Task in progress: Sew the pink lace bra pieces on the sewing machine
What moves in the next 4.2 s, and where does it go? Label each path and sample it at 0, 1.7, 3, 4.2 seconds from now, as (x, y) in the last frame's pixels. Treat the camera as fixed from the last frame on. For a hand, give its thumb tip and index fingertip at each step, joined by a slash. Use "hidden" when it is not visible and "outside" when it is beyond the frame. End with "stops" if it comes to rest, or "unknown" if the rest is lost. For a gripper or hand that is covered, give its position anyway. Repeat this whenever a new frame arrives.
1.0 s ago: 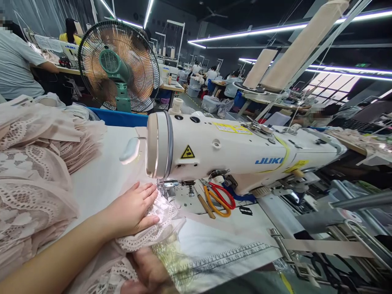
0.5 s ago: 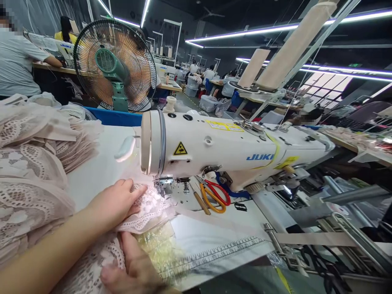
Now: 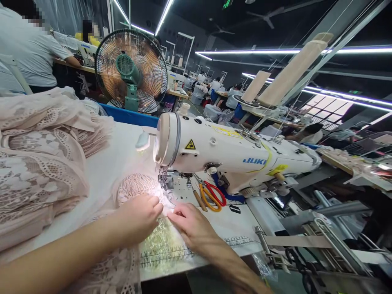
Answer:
pink lace bra piece: (129, 237) (123, 214) (118, 207) (141, 208)
left hand: (153, 222)/(156, 220) (149, 189)/(157, 193) (149, 186)/(143, 188) (154, 181)/(152, 188)
right hand: (180, 224)/(166, 217) (166, 199)/(164, 199) (145, 244)/(142, 209) (161, 215)/(157, 212)

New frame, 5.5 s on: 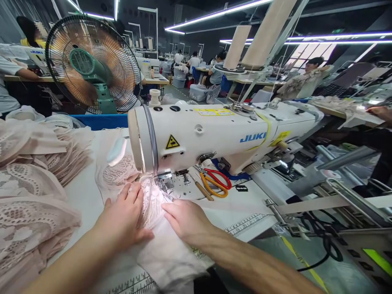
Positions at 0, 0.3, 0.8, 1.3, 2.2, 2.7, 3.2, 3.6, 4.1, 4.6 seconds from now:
pink lace bra piece: (150, 208) (149, 204) (148, 204) (149, 208) (144, 190) (139, 182) (130, 175) (127, 172) (125, 175) (125, 175)
left hand: (146, 231)/(143, 192) (147, 216)/(142, 182) (145, 200)/(137, 186) unknown
right hand: (166, 215)/(164, 213) (166, 213)/(162, 209) (167, 212)/(166, 214) (168, 215)/(166, 215) (181, 233)/(179, 235) (172, 222)/(169, 221) (171, 221)/(163, 216) stops

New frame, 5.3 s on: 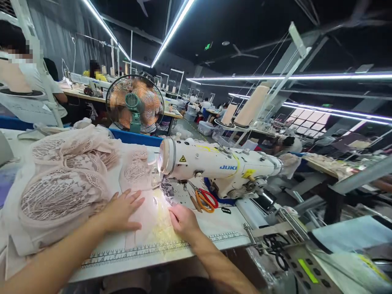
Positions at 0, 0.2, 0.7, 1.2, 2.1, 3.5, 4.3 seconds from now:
pink lace bra piece: (138, 188) (137, 211) (146, 205) (141, 209) stops
round sewing machine end cover: (165, 156) (165, 156) (165, 156) (165, 156) (165, 156) (163, 131) (147, 130)
left hand: (140, 227)/(144, 200) (137, 289)/(145, 236) (144, 213)/(147, 199) (136, 223)/(137, 200) (150, 183)/(144, 191) (150, 184)/(150, 190) (148, 184)/(145, 191)
right hand: (172, 212)/(168, 214) (173, 211)/(170, 215) (174, 211)/(169, 212) (165, 249)/(158, 241) (186, 230)/(178, 224) (163, 107)/(169, 112) (163, 147)/(161, 151)

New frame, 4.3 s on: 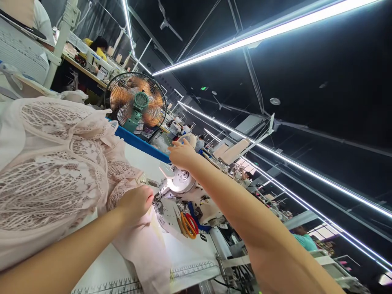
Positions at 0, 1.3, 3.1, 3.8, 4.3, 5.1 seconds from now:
round sewing machine end cover: (187, 142) (187, 142) (187, 142) (190, 166) (185, 171) (185, 171)
left hand: (149, 196)/(146, 204) (148, 193)/(145, 201) (147, 192)/(144, 200) (149, 193)/(145, 200) (166, 203)/(161, 198) (180, 213)/(165, 215)
right hand: (176, 161)/(170, 164) (179, 161)/(175, 164) (207, 210)/(218, 221) (198, 175)/(197, 172) (184, 274)/(180, 277) (189, 277)/(181, 286)

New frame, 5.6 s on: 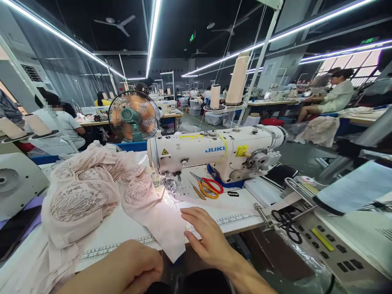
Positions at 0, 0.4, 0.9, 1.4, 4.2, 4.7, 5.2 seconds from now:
left hand: (158, 275)/outside (119, 193)/(123, 203) (127, 168)/(130, 173) (139, 168)/(144, 173) unknown

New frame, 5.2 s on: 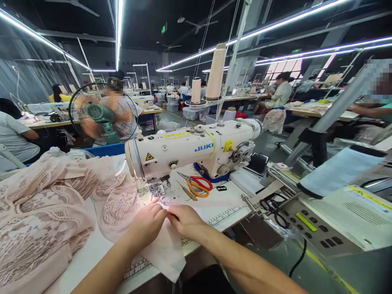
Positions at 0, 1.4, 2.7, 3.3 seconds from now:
red and orange scissors: (197, 185) (187, 273) hidden (185, 177)
left hand: (162, 211)/(164, 219) (160, 215)/(159, 221) (148, 196)/(142, 202) (151, 200)/(150, 202)
right hand: (168, 215)/(170, 223) (197, 283)/outside unknown

